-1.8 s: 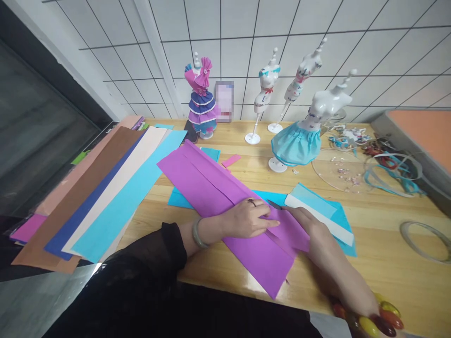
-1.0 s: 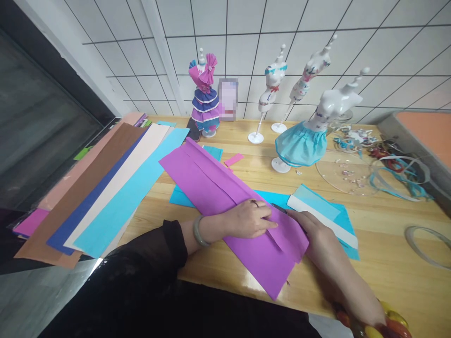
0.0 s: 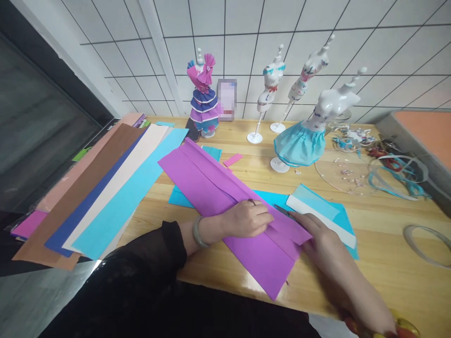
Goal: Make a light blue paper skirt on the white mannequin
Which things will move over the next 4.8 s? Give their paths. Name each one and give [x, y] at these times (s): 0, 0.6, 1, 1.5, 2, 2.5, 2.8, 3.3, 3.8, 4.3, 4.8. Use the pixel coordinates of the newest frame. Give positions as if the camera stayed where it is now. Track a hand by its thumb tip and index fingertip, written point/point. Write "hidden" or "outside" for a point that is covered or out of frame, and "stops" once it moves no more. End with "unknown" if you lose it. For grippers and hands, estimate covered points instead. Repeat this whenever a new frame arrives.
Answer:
yellow and black thread snips: [288, 214] [279, 207] [278, 205] [279, 205] [279, 204] [278, 206] [278, 205] [275, 201] stops
left hand: [268, 222]/[264, 222] [269, 223]/[263, 222] [267, 225]/[263, 222] [264, 226]/[259, 212] [265, 228]/[258, 208] [264, 230]/[258, 209] [262, 227]/[258, 210] [257, 215]/[258, 211] stops
right hand: [298, 232]/[286, 214] [289, 223]/[276, 209] [284, 219]/[274, 205] [283, 220]/[274, 205] [284, 219]/[275, 205] [284, 220]/[275, 208] [283, 219]/[275, 206] [278, 213]/[270, 202] [278, 215]/[270, 202] [276, 210]/[267, 198] [277, 211]/[267, 199]

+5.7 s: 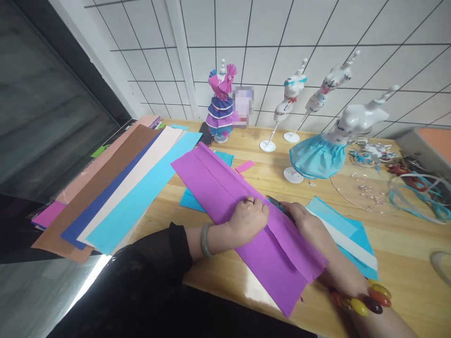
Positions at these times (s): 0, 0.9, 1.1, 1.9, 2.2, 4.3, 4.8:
yellow and black thread snips: [283, 207] [280, 207] [280, 206] [281, 206] [297, 208] [304, 213] [304, 213]
right hand: [290, 219]/[278, 207] [287, 218]/[275, 206] [286, 217]/[273, 204] [282, 213]/[278, 204] [297, 211]/[293, 199] unknown

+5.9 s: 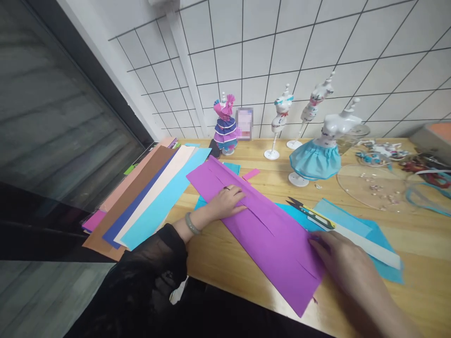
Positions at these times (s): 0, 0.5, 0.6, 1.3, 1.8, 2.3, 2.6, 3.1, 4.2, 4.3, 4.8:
purple paper sheet: [255, 225] [258, 226] [259, 227] [278, 240] [279, 240] [277, 242] [275, 241] [272, 239] [274, 244] stops
yellow and black thread snips: [311, 215] [311, 215] [311, 215] [311, 215] [311, 215] [311, 215] [311, 215] [311, 215] [332, 205] [340, 211] [337, 226]
left hand: [246, 208]/[246, 197] [202, 175]/[197, 171] [199, 173]/[194, 171] [202, 186]/[203, 179] [212, 185]/[214, 186] [210, 187]/[213, 189] [216, 187]/[221, 185] [244, 205]/[243, 191] [272, 230]/[279, 222] [272, 229]/[279, 222] [272, 223]/[277, 221]

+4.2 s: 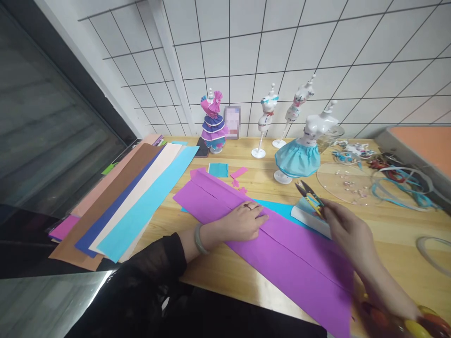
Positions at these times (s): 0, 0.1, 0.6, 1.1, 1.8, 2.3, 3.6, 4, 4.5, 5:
yellow and black thread snips: [312, 201] [319, 206] [316, 220] [302, 222] [287, 218] [284, 215] [281, 212] [282, 212] [279, 212] [275, 209]
right hand: [323, 210]/[315, 203] [329, 212]/[322, 210] [318, 227]/[317, 219] [302, 228]/[298, 218] [288, 225]/[286, 216] [288, 226]/[285, 213] [291, 224]/[281, 210] [293, 225]/[283, 211] [292, 224]/[279, 210] [282, 220]/[273, 207]

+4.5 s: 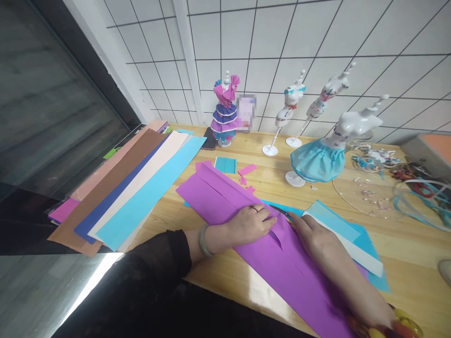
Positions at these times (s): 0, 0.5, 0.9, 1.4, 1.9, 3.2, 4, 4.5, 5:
purple paper sheet: [270, 240] [270, 240] [269, 240] [269, 239] [269, 239] [268, 237] [264, 238] stops
yellow and black thread snips: [288, 216] [284, 213] [285, 214] [285, 212] [281, 210] [277, 208] [367, 228] [392, 246] [392, 246]
left hand: [268, 226]/[274, 220] [269, 226]/[276, 221] [268, 225]/[275, 219] [258, 218]/[257, 220] [258, 219]/[258, 220] [259, 218]/[260, 218] [258, 219]/[262, 210] stops
right hand: [301, 231]/[287, 214] [291, 225]/[282, 210] [294, 228]/[284, 213] [288, 225]/[284, 211] [285, 223]/[281, 208] [288, 221]/[277, 207] [373, 245]/[368, 232] [350, 256]/[344, 251] [329, 259]/[327, 250]

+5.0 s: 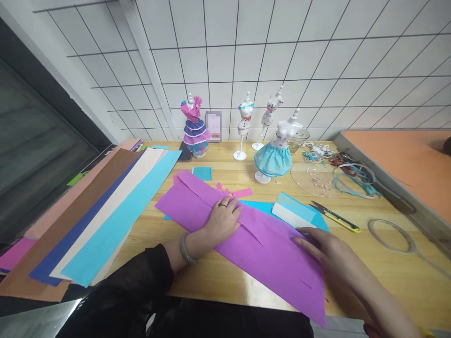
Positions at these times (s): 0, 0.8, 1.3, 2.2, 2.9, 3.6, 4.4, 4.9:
purple paper sheet: [243, 237] [243, 237] [243, 237] [243, 237] [245, 235] [245, 233] [244, 229] [262, 220]
left hand: [238, 221]/[240, 210] [184, 167]/[181, 172] [190, 169]/[183, 175] [185, 179]/[179, 183] [195, 179]/[197, 178] [195, 182]/[196, 179] [193, 168]/[193, 167] [212, 154]/[210, 153]
right hand: [297, 240]/[296, 233] [307, 252]/[305, 243] [294, 265]/[292, 250] [303, 265]/[292, 258] [261, 213]/[257, 208] [231, 203]/[232, 206] [244, 203]/[245, 209] [268, 197]/[270, 208]

